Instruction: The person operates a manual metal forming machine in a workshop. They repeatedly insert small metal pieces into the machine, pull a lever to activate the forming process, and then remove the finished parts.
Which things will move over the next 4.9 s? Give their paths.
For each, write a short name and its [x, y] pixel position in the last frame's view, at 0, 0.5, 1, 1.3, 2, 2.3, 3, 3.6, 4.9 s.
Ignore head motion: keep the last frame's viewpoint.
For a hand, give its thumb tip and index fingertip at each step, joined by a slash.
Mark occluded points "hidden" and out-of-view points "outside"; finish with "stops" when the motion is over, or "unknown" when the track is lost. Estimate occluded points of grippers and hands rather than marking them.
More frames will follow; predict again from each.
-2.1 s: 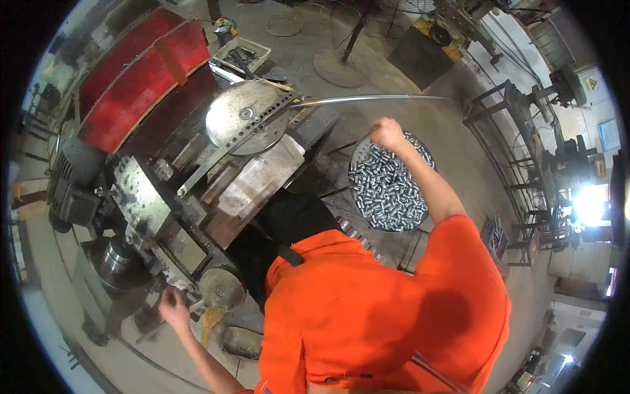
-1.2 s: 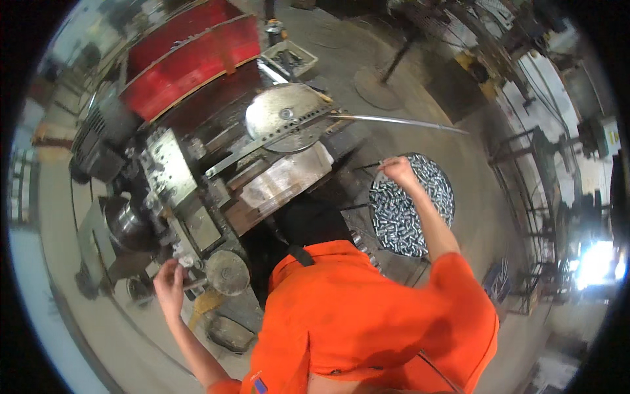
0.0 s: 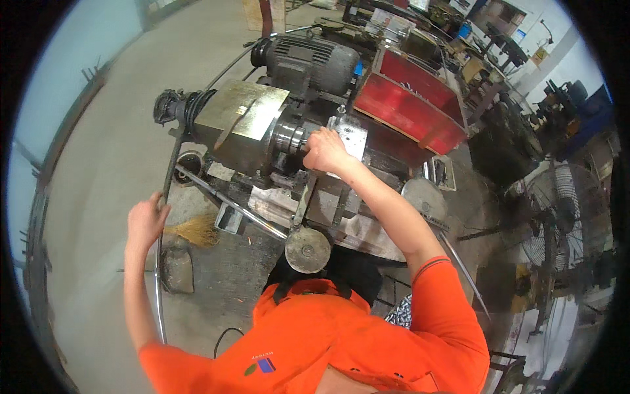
long curved steel lever: [160, 236] [161, 236] [129, 201] [139, 210] [139, 210] [139, 210] [139, 210] [139, 210] [138, 221]
long steel lever on large disc: [467, 276] [467, 276] [467, 276] [467, 276] [439, 288] [415, 296] [452, 282] [471, 270] [471, 270]
square steel tool block: [348, 140] [348, 140] [348, 140] [348, 140] [332, 151] [341, 150] [339, 151] [344, 151] [344, 151]
left hand: [167, 208]/[160, 196] [164, 248]/[157, 250] [129, 209]/[127, 202] [229, 226]/[222, 219] [186, 183]/[185, 184] [203, 180]/[203, 185] [202, 180]/[202, 190] [226, 221]/[214, 219] [142, 229]/[136, 226]
right hand: [313, 158]/[313, 153] [309, 160]/[307, 153] [323, 164]/[316, 149] [407, 207]/[405, 193] [433, 302]/[439, 299] [402, 311]/[404, 305] [449, 292]/[460, 276] [405, 285]/[416, 270] [304, 158]/[305, 154]

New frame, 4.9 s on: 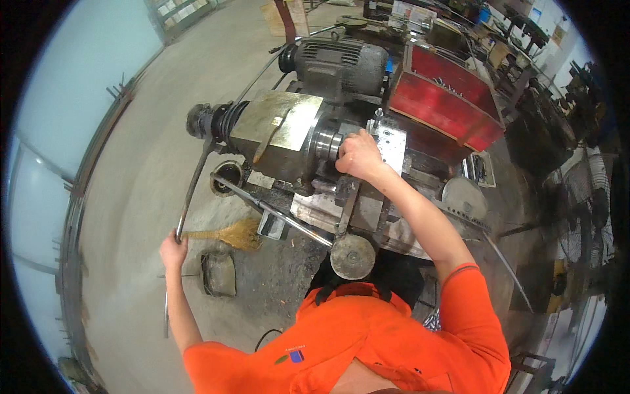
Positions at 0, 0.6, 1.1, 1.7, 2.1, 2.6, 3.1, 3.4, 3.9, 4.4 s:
long curved steel lever: [180, 230] [185, 228] [174, 224] [203, 232] [204, 220] [224, 220] stops
small silver metal piece: [341, 149] [338, 148] [352, 149] [369, 139] hidden hidden hidden hidden hidden hidden
small silver metal piece: hidden hidden hidden hidden hidden hidden hidden [457, 303] [398, 225] [373, 229]
left hand: [185, 237]/[178, 234] [190, 237]/[183, 237] [180, 231]/[173, 232] [212, 249]/[197, 246] [212, 245]/[196, 238] [267, 206]/[271, 189] [294, 202]/[299, 199] [296, 206]/[301, 200] [382, 215]/[384, 218] [380, 242]/[371, 247]
right hand: [346, 161]/[346, 158] [345, 163]/[348, 157] [350, 166]/[353, 160] [370, 152]/[374, 148] [428, 140]/[426, 115] [433, 292]/[435, 282] [457, 304]/[459, 304] [460, 303]/[462, 304] [411, 266]/[412, 242] [384, 263]/[380, 250]

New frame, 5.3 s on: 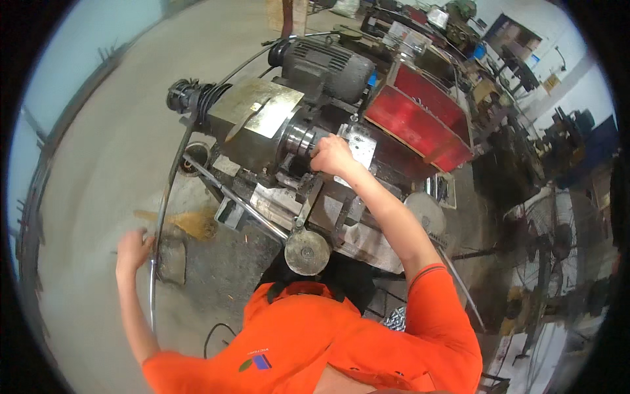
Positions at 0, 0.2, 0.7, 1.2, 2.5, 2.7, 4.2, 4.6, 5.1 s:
long curved steel lever: [159, 225] [157, 225] [121, 201] [134, 194] stops
short steel lever on small disc: [234, 198] [234, 198] [234, 198] [234, 198] [221, 194] [220, 194] [225, 197] stops
long steel lever on large disc: [465, 291] [465, 291] [465, 291] [465, 291] [419, 305] [412, 304] [467, 288] stops
square steel tool block: [356, 149] [356, 149] [356, 149] [356, 149] [338, 153] [344, 154] [351, 155] stops
left hand: [150, 233]/[143, 227] [167, 245]/[161, 247] [116, 218]/[114, 212] [165, 190]/[161, 184] [201, 165]/[202, 179] [200, 165]/[200, 179] [232, 216]/[220, 217] [223, 219]/[216, 215] [124, 193]/[121, 195]
right hand: [318, 160]/[316, 154] [316, 159]/[312, 152] [321, 155]/[321, 154] [329, 168]/[325, 155] [403, 319]/[407, 317] [391, 318]/[394, 313] [389, 292]/[396, 281] [402, 242]/[405, 227] [311, 155]/[309, 151]

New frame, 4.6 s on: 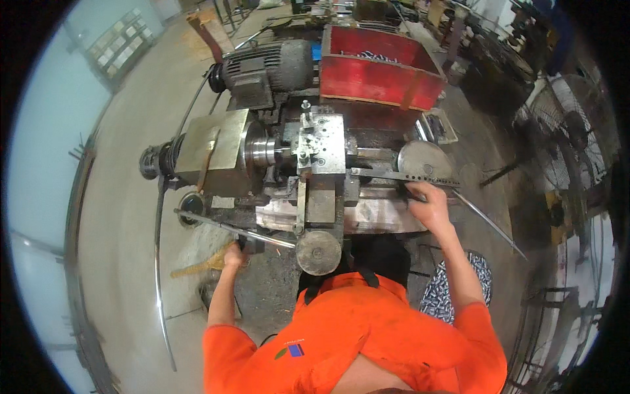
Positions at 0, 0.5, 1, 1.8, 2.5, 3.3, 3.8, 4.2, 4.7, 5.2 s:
long curved steel lever: [157, 260] [157, 260] [186, 280] [184, 253] stops
small silver metal piece: [285, 152] [278, 151] [287, 149] [320, 208] [334, 193] [374, 64] hidden hidden hidden hidden
left hand: [245, 247]/[237, 247] [146, 267]/[146, 270] [195, 276]/[186, 284] [312, 202]/[320, 213] [287, 202]/[291, 208] [266, 218]/[266, 214] [254, 220]/[255, 216] [250, 215]/[250, 211] [250, 217]/[250, 211] [260, 220]/[262, 215]
right hand: [412, 204]/[409, 187] [287, 159]/[285, 155] [296, 162]/[294, 155] [334, 235]/[321, 222] [344, 220]/[332, 204] [375, 89]/[370, 76] [456, 188]/[455, 173] [464, 266]/[466, 266] [459, 256]/[464, 255] [453, 259]/[455, 256]

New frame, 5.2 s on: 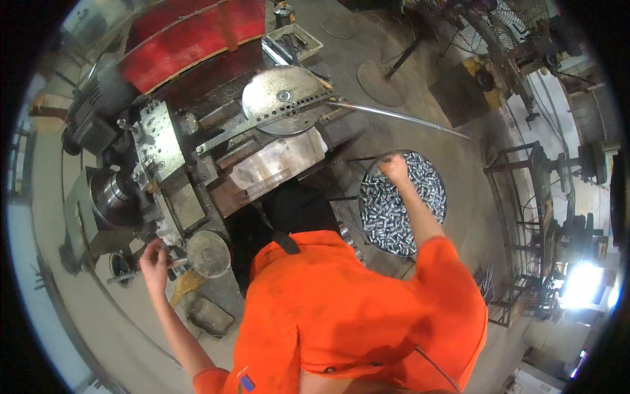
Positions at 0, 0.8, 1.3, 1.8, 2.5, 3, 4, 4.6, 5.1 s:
long curved steel lever: [126, 315] [126, 315] [126, 315] [153, 335] [129, 344] [129, 336] stops
long steel lever on large disc: [404, 117] [404, 117] [404, 117] [404, 117] [404, 117] [404, 117] [379, 169] [361, 185] [407, 118]
small silver metal piece: [382, 162] [199, 222] [164, 218] [137, 170] [138, 169] [137, 174] stops
left hand: [161, 248]/[161, 241] [193, 219]/[208, 225] [160, 235]/[164, 232] [164, 333]/[162, 336] [141, 353]/[139, 354] [148, 299]/[144, 297] [127, 269]/[136, 270] [130, 264]/[139, 267] [130, 268]/[141, 266]
right hand: [379, 168]/[380, 164] [228, 237]/[204, 232] [189, 225]/[174, 221] [148, 180]/[145, 178] [149, 178]/[146, 175] [186, 156]/[167, 150] [385, 187]/[388, 180] [367, 207]/[366, 202] [402, 125]/[412, 100]

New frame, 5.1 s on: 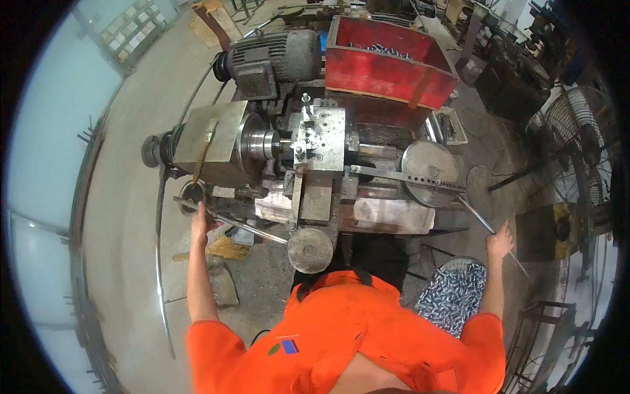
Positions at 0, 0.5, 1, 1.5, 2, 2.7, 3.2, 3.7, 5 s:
long curved steel lever: [159, 251] [159, 251] [159, 251] [159, 251] [180, 267] [185, 246] [185, 246] [185, 246] hidden
small silver metal piece: hidden hidden hidden hidden hidden hidden hidden [459, 269] [368, 211]
left hand: [200, 205]/[209, 211] [246, 230]/[238, 234] [243, 238]/[234, 235] [144, 244]/[140, 241] [189, 267]/[182, 277] [258, 214]/[255, 205] [257, 207]/[254, 208] [254, 204]/[252, 206] [371, 214]/[373, 208]
right hand: [488, 239]/[504, 222] [445, 252]/[452, 236] [429, 212]/[429, 193] [288, 158]/[289, 150] [286, 158]/[291, 152] [412, 147]/[407, 117] [460, 274]/[463, 273] [455, 275]/[458, 274] [357, 239]/[361, 236]

